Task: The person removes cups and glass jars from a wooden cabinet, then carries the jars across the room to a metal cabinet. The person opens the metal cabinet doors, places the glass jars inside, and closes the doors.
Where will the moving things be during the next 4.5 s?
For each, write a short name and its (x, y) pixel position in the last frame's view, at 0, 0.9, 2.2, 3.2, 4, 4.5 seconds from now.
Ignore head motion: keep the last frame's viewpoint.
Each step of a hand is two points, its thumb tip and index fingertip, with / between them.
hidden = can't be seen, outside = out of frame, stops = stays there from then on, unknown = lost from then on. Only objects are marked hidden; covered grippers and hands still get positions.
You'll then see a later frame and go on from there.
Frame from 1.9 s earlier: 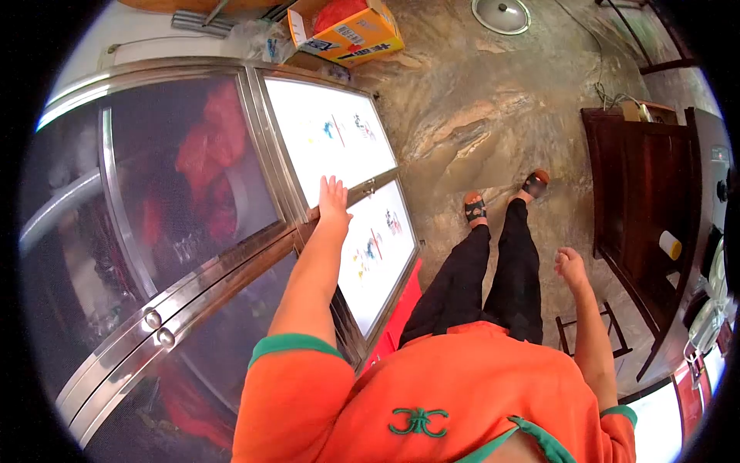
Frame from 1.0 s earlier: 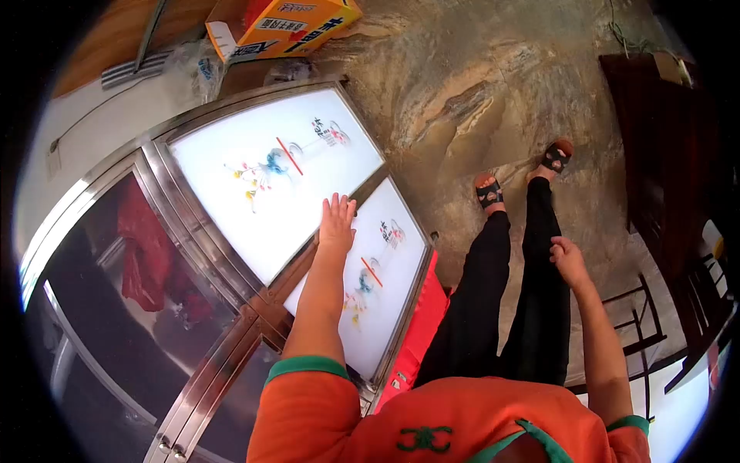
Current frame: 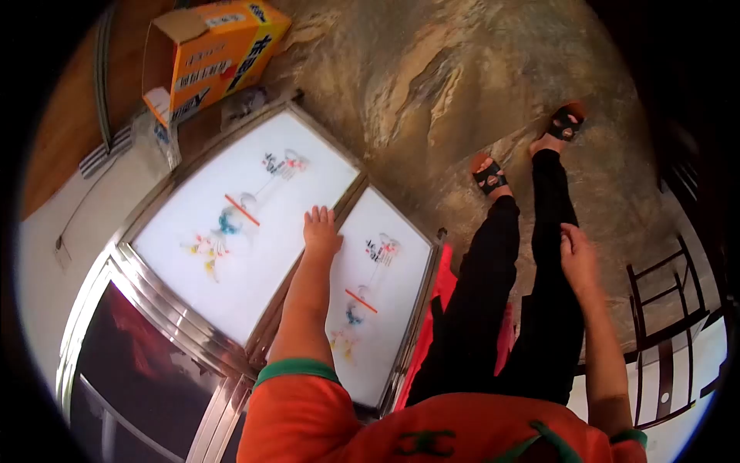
white metal-framed cabinet door with floral print: (240, 220) (240, 220) (240, 220) (240, 220) (234, 219) (205, 159)
left hand: (338, 234)/(330, 211) (322, 280)/(299, 254) (520, 392)/(520, 379) (446, 358)/(444, 346) (327, 256)/(331, 245) (334, 251)/(337, 243)
right hand: (565, 237)/(563, 226) (582, 262)/(580, 247) (607, 390)/(606, 384) (591, 340)/(596, 327) (315, 245)/(319, 232) (331, 188)/(341, 177)

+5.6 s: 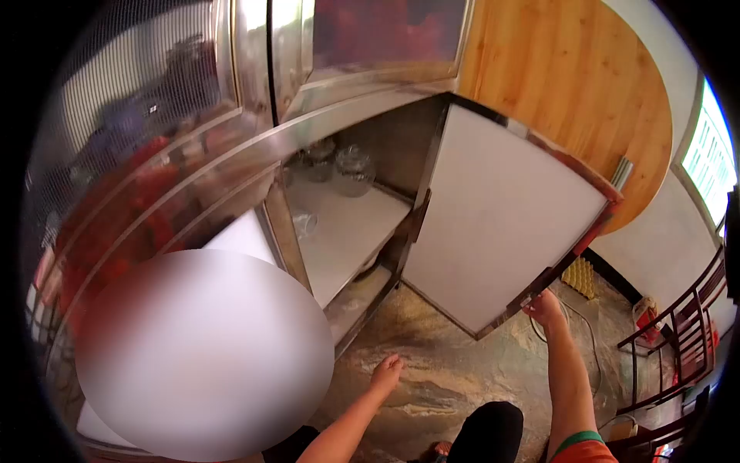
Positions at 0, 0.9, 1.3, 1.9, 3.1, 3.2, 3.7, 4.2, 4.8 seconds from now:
white metal-framed cabinet door with floral print: (505, 216) (498, 234) (476, 256) (472, 257) (479, 281) (485, 267) (491, 236) (491, 236) (451, 270)
left hand: (401, 355)/(397, 352) (404, 307)/(402, 299) (394, 295)/(392, 278) (384, 292)/(384, 283) (373, 396)/(366, 387) (372, 403)/(365, 394) (366, 275)/(381, 248) (377, 264)/(393, 239) (329, 361)/(329, 340)
right hand: (535, 283)/(530, 288) (539, 276)/(528, 273) (541, 256)/(531, 255) (541, 263)/(530, 261) (505, 321)/(493, 321) (498, 328)/(490, 330) (526, 305)/(510, 307) (530, 292)/(520, 289) (452, 342)/(449, 346)

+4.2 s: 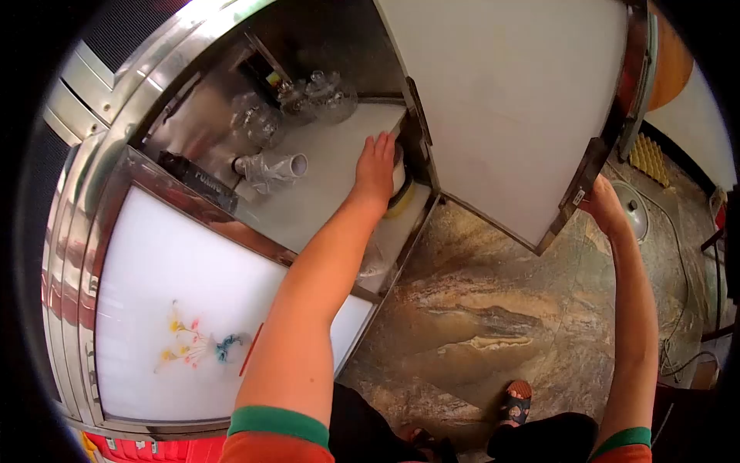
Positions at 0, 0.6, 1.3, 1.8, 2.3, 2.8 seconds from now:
white metal-framed cabinet door with floral print: (517, 112) (461, 165) (342, 166) (340, 167) (309, 171) (309, 171)
left hand: (381, 183)/(390, 149) (341, 307)/(339, 283) (376, 287)/(377, 294) (368, 266)/(366, 257) (359, 261)/(363, 257) (361, 267)/(361, 261)
right hand: (585, 174)/(573, 173) (475, 261)/(479, 266) (334, 257)/(345, 273) (322, 249)/(332, 262) (384, 288)/(384, 284) (365, 312)/(379, 291)

